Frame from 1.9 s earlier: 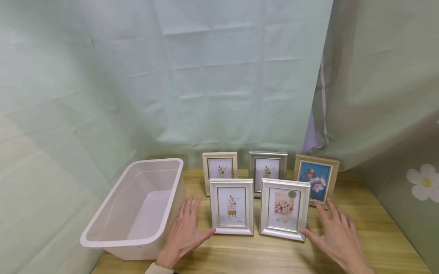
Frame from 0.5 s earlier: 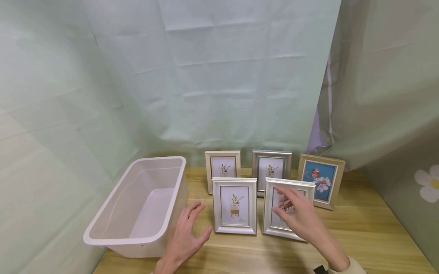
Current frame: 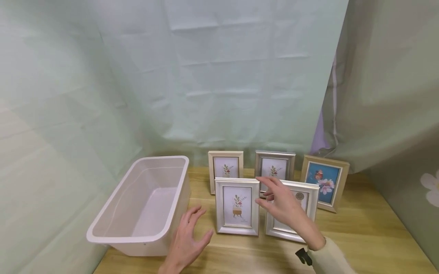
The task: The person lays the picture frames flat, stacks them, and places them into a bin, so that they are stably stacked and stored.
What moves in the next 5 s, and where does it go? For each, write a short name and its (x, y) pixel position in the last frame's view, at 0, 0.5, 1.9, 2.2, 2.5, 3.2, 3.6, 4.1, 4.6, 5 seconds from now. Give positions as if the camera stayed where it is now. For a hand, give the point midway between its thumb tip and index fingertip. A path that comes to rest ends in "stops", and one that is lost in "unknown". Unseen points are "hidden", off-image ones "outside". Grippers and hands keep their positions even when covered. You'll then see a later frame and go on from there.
white picture frame with vase print: (237, 206) (237, 206) (238, 206) (243, 210) (247, 219) (248, 230) (248, 232) (244, 234) (240, 236) (239, 233)
left hand: (201, 222) (199, 224) (196, 215) (195, 213) (202, 219) (206, 229) (204, 233) (205, 241) (204, 247) (205, 242)
right hand: (249, 190) (243, 191) (252, 194) (265, 202) (271, 215) (272, 234) (269, 236) (263, 240) (259, 245) (257, 249)

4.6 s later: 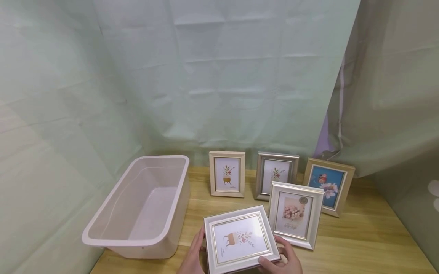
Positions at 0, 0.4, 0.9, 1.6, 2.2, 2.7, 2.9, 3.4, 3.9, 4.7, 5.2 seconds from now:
left hand: (203, 250) (205, 245) (204, 245) (206, 244) stops
right hand: (260, 249) (258, 254) (254, 257) (252, 257) (252, 256) (256, 248) (275, 234) (304, 197) (305, 193) (305, 198) (315, 202)

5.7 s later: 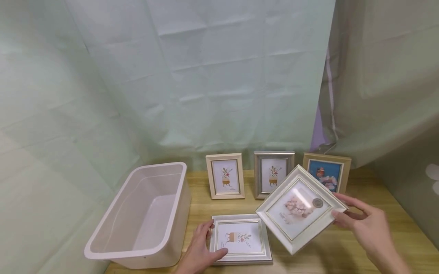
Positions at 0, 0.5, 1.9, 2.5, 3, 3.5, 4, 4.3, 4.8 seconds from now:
white picture frame with pink bouquet print: (301, 209) (276, 221) (262, 232) (254, 229) (247, 228) (244, 229) (242, 233) stops
left hand: (215, 237) (221, 225) (216, 235) (218, 242) (214, 240) (212, 241) (211, 243) stops
right hand: (323, 205) (306, 226) (287, 239) (277, 237) (267, 242) (261, 244) (258, 247) (256, 249) (254, 249)

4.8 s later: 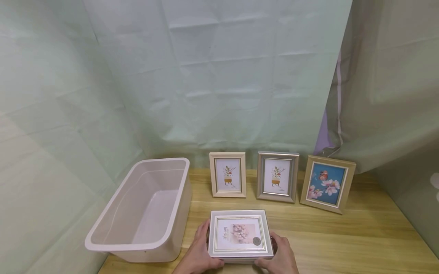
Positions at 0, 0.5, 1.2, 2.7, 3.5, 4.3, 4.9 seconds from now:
white picture frame with pink bouquet print: (240, 234) (238, 230) (230, 243) stops
cream wooden picture frame with vase print: (228, 174) (228, 174) (228, 174) (229, 177) (230, 173) (245, 184) (255, 207)
left hand: (210, 242) (210, 243) (209, 245) (209, 245) (208, 244) (204, 230) (212, 212)
right hand: (254, 249) (255, 244) (244, 188) (232, 162) (241, 163) (265, 183) (279, 212)

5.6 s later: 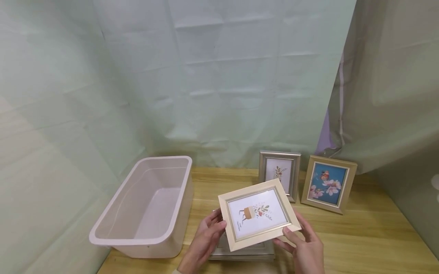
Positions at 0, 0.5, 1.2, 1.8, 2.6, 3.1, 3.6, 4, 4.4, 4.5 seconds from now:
cream wooden picture frame with vase print: (259, 214) (259, 215) (250, 221) (245, 225) (243, 230) stops
left hand: (218, 215) (220, 219) (218, 229) (215, 233) (212, 238) stops
right hand: (282, 219) (283, 221) (268, 232) (261, 239) (258, 244) (258, 244) (259, 241) (276, 212) (289, 174) (289, 168)

